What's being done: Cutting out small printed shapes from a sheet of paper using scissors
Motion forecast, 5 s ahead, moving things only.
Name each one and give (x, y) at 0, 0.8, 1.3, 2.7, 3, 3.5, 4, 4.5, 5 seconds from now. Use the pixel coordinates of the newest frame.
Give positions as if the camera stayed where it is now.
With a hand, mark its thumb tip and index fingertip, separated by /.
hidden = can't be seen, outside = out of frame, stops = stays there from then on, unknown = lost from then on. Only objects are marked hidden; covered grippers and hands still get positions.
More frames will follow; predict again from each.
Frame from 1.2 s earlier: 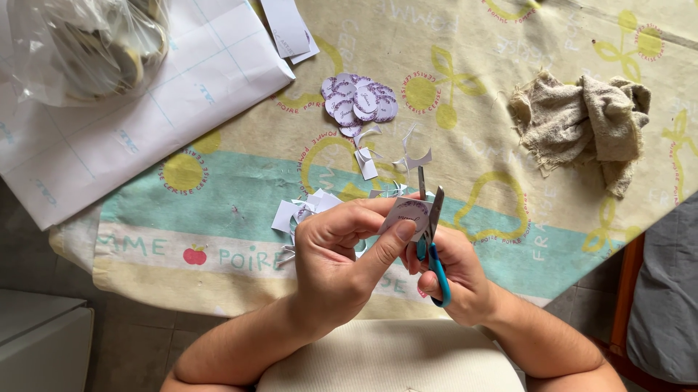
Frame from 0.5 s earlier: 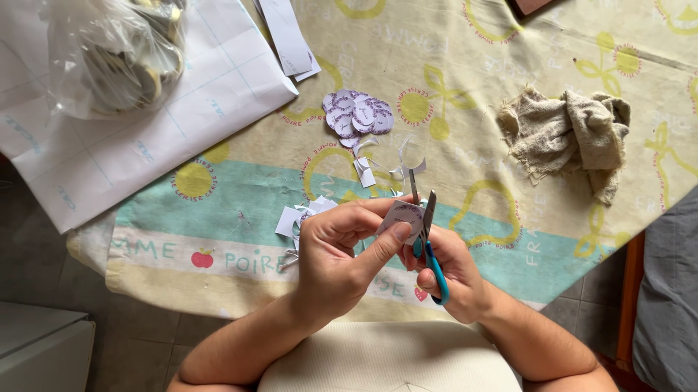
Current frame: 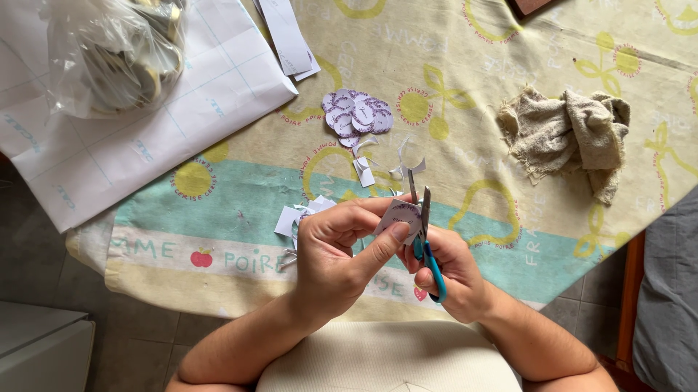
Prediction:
teal-handled scissors: (422, 238) (442, 196) (437, 191) (430, 173) (431, 174) (433, 175) (431, 176) stops
small paper square with purple print: (399, 220) (431, 172) (420, 168) (407, 146) (408, 147) (405, 148) (402, 147) (399, 145) (395, 143)
left hand: (402, 232)/(397, 243) (437, 176)/(434, 189) (425, 174)/(422, 190) (414, 151)/(413, 154) (415, 154)/(413, 157) (409, 153)/(409, 156) (402, 153)/(402, 157) (397, 152)/(396, 158) (396, 145)/(397, 152)
right hand: (425, 274)/(415, 272) (448, 237)/(421, 235) (445, 224)/(420, 227) (428, 194)/(424, 212) (427, 192)/(424, 212) (425, 196)/(428, 216) (424, 197)/(432, 218) stops

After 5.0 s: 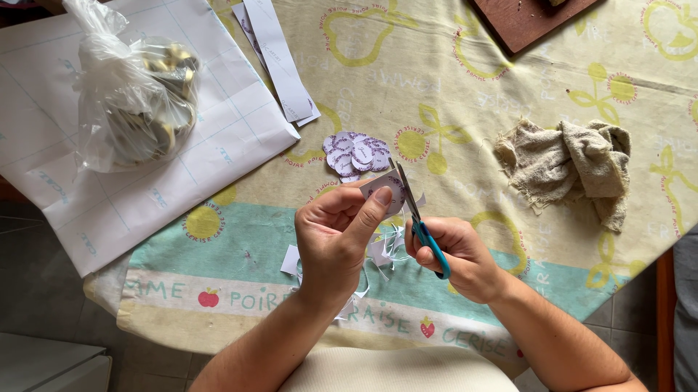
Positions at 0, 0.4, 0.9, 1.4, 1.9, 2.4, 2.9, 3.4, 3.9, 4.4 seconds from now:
small paper square with purple print: (385, 193) (394, 200) (396, 201) (393, 201) (398, 208) (397, 208) (396, 207) (397, 210) (395, 213) (395, 203)
left hand: (385, 195)/(387, 200) (400, 199)/(397, 204) (402, 203)/(400, 210) (397, 201)/(397, 206) (407, 208)/(403, 215) (406, 207)/(402, 214) (401, 206)/(399, 211) (407, 211)/(403, 214) (405, 213)/(399, 220) (409, 207)/(403, 220)
right hand: (413, 245)/(429, 263) (415, 246)/(423, 260) (420, 248)/(423, 261) (417, 250)/(426, 263) (423, 255)/(426, 263) (420, 257)/(422, 263) (420, 257)/(426, 266) (422, 259)/(423, 263) (425, 265)/(438, 268) (418, 255)/(409, 260)

